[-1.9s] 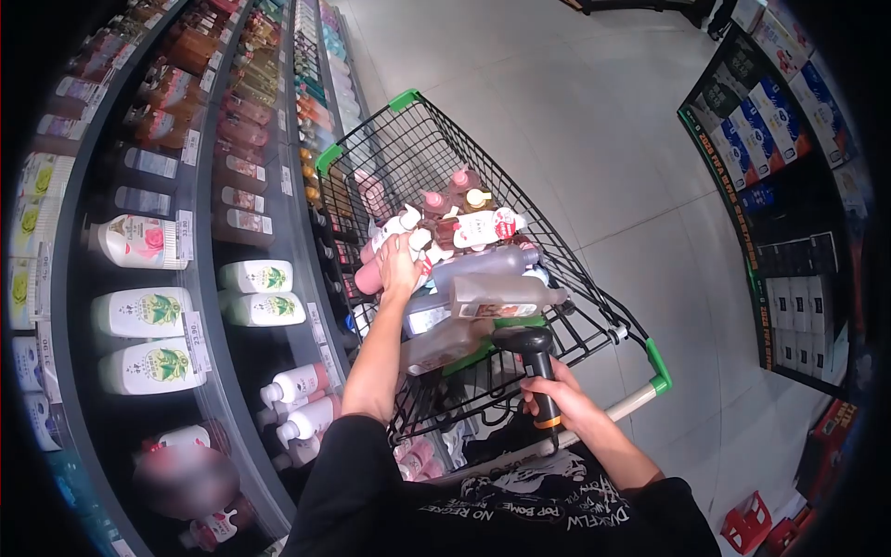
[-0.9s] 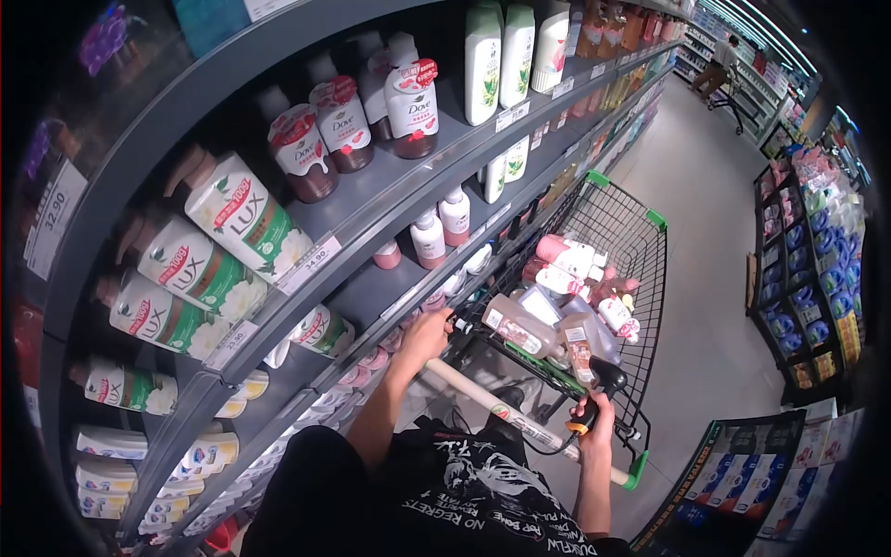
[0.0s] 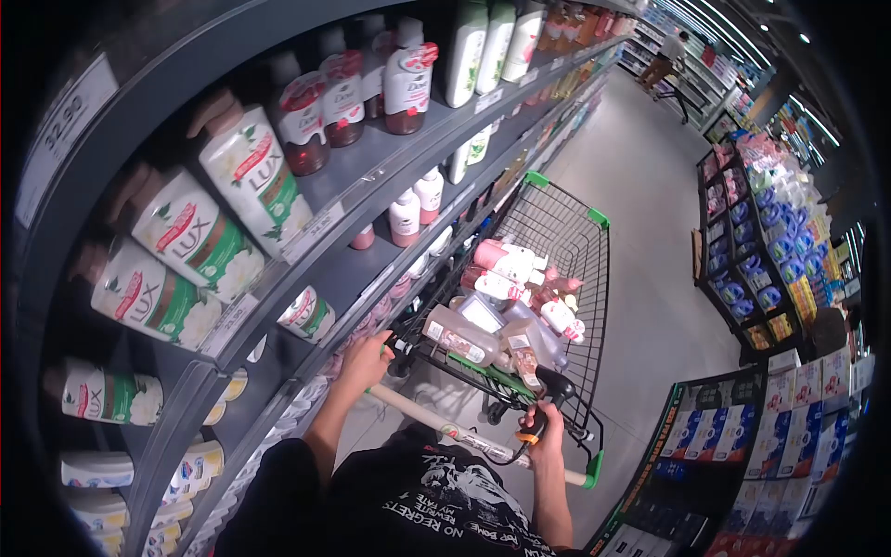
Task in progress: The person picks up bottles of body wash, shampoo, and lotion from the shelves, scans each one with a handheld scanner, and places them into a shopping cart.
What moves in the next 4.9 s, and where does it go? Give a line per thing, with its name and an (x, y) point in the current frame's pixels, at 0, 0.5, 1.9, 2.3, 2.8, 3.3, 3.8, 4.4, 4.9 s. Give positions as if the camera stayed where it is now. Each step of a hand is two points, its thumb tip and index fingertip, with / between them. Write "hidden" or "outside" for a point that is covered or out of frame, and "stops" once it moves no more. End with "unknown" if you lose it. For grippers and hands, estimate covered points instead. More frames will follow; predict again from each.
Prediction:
shopping cart with green corners: (518, 320) (485, 366) (361, 494) (355, 520) stops
black handheld barcode scanner: (548, 398) (504, 439) outside outside outside outside outside outside outside
white and yellow Safeguard body wash bottle: hidden hidden (196, 469) (196, 469) (204, 466) (200, 511) (224, 555) outside outside
left hand: (382, 355)/(392, 334) (340, 402)/(347, 379) (242, 521)/(242, 515) (196, 515)/(178, 500) (181, 462)/(173, 448) (191, 534)/(181, 528) outside unknown
right hand: (542, 404)/(540, 399) (497, 445)/(497, 436) outside outside outside outside outside outside outside

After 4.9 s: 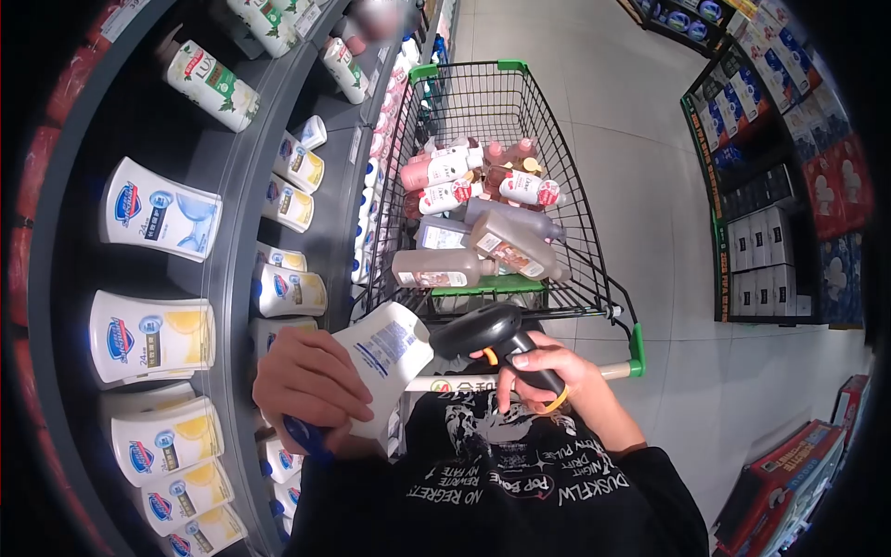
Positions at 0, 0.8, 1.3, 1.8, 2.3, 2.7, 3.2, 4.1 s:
black handheld barcode scanner: (498, 341) (559, 292) (551, 290) (547, 290) (550, 294) (551, 295) (504, 315) (564, 288)
white and yellow Safeguard body wash bottle: (365, 376) (436, 204) (448, 187) (461, 196) stops
white and yellow Safeguard body wash bottle: (290, 292) (290, 292) (290, 292) (293, 298) (294, 277) (331, 296) (364, 333) (427, 236)
left hand: (346, 427)/(340, 418) (484, 204)/(489, 198) (432, 202)/(419, 175) (273, 286)/(263, 283) (288, 265)/(286, 279) (265, 313)/(258, 323) (334, 364)/(301, 358) (476, 221)/(482, 212)
right hand: (520, 360)/(482, 355) (553, 304)/(552, 302) (551, 305)/(543, 296) (547, 306)/(541, 301) (547, 306)/(544, 301) (548, 307)/(544, 305) (513, 334)/(487, 321) (560, 302)/(555, 297)

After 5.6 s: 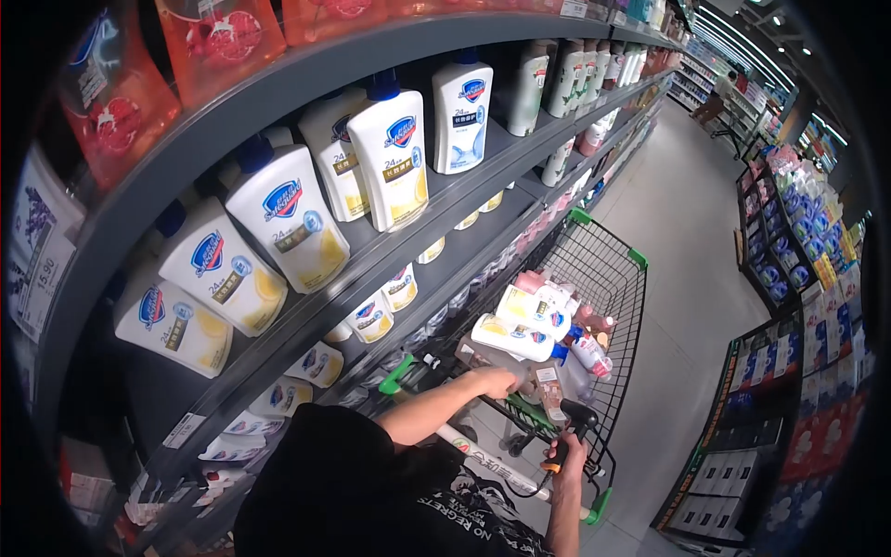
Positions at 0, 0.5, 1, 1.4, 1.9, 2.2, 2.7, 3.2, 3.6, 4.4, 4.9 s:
shopping cart with green corners: (554, 348) (529, 381) (486, 411) (451, 439) stops
black handheld barcode scanner: (574, 429) (531, 467) (481, 500) (436, 520) (399, 531) (386, 532) (355, 548) outside (435, 555) (396, 536) (397, 544)
white lavender Safeguard body wash bottle: (234, 447) (234, 447) (234, 447) (231, 442) (236, 452) (232, 478) (266, 506) (340, 497) (377, 452) (368, 466) (368, 466)
white lavender Safeguard body wash bottle: (253, 423) (253, 423) (253, 423) (253, 423) (253, 423) (253, 423) (253, 423) (253, 423) (253, 423) (253, 423) (267, 411)
left hand: (504, 398)/(512, 391) (436, 411)/(436, 409) (370, 443)/(372, 429) (222, 439)/(202, 434) (236, 459)/(224, 454) (223, 485)/(214, 486) (228, 516)/(228, 508) (348, 511)/(339, 509) (408, 495)/(416, 489) (237, 420)/(214, 408) (255, 399)/(245, 391)
right hand: (567, 433)/(565, 428) (520, 475)/(523, 468) (473, 506)/(475, 504) (426, 525)/(431, 520) (387, 537)/(396, 530) (374, 539)/(382, 530) outside/(349, 550) outside/(417, 552) outside/(428, 549) (383, 546)/(393, 529) (384, 553)/(391, 540)

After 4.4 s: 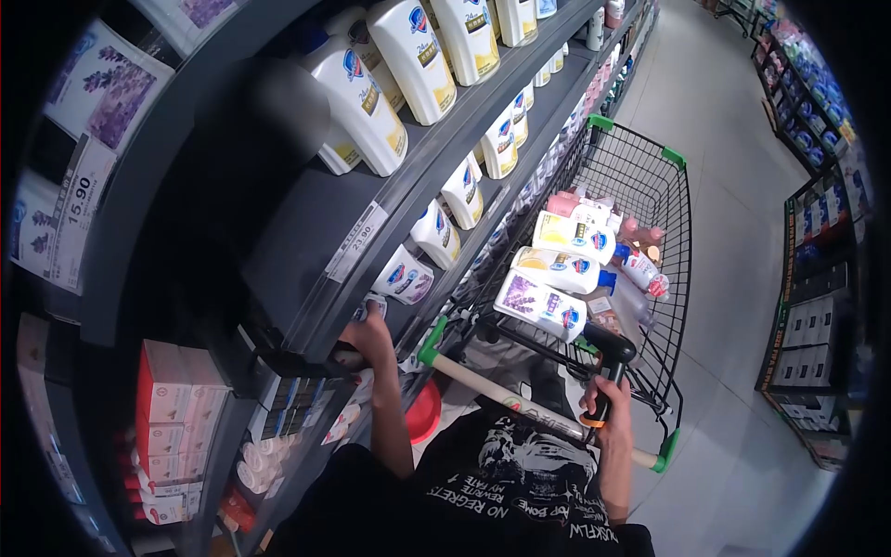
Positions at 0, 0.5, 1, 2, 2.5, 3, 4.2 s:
shopping cart with green corners: (592, 278) (592, 278) (592, 278) (592, 278) (592, 278) (602, 273) (597, 304)
black handheld barcode scanner: (608, 362) (612, 372) (604, 368) (682, 400) (684, 402) (669, 393) (645, 416)
white lavender Safeguard body wash bottle: (404, 277) (409, 276) (450, 311) (600, 336) (584, 333) (613, 354) (613, 354)
left hand: (370, 300)/(337, 296) (396, 258)/(379, 259) (421, 327)/(407, 327) (636, 355)/(645, 346) (646, 373)/(659, 358) (516, 332)/(511, 326) (511, 372)/(507, 363)
right hand: (599, 381)/(599, 359) (602, 391)/(601, 374) (595, 385)/(595, 369) (672, 408)/(670, 401) (678, 411)/(678, 396) (667, 403)/(666, 389) (640, 433)/(638, 416)

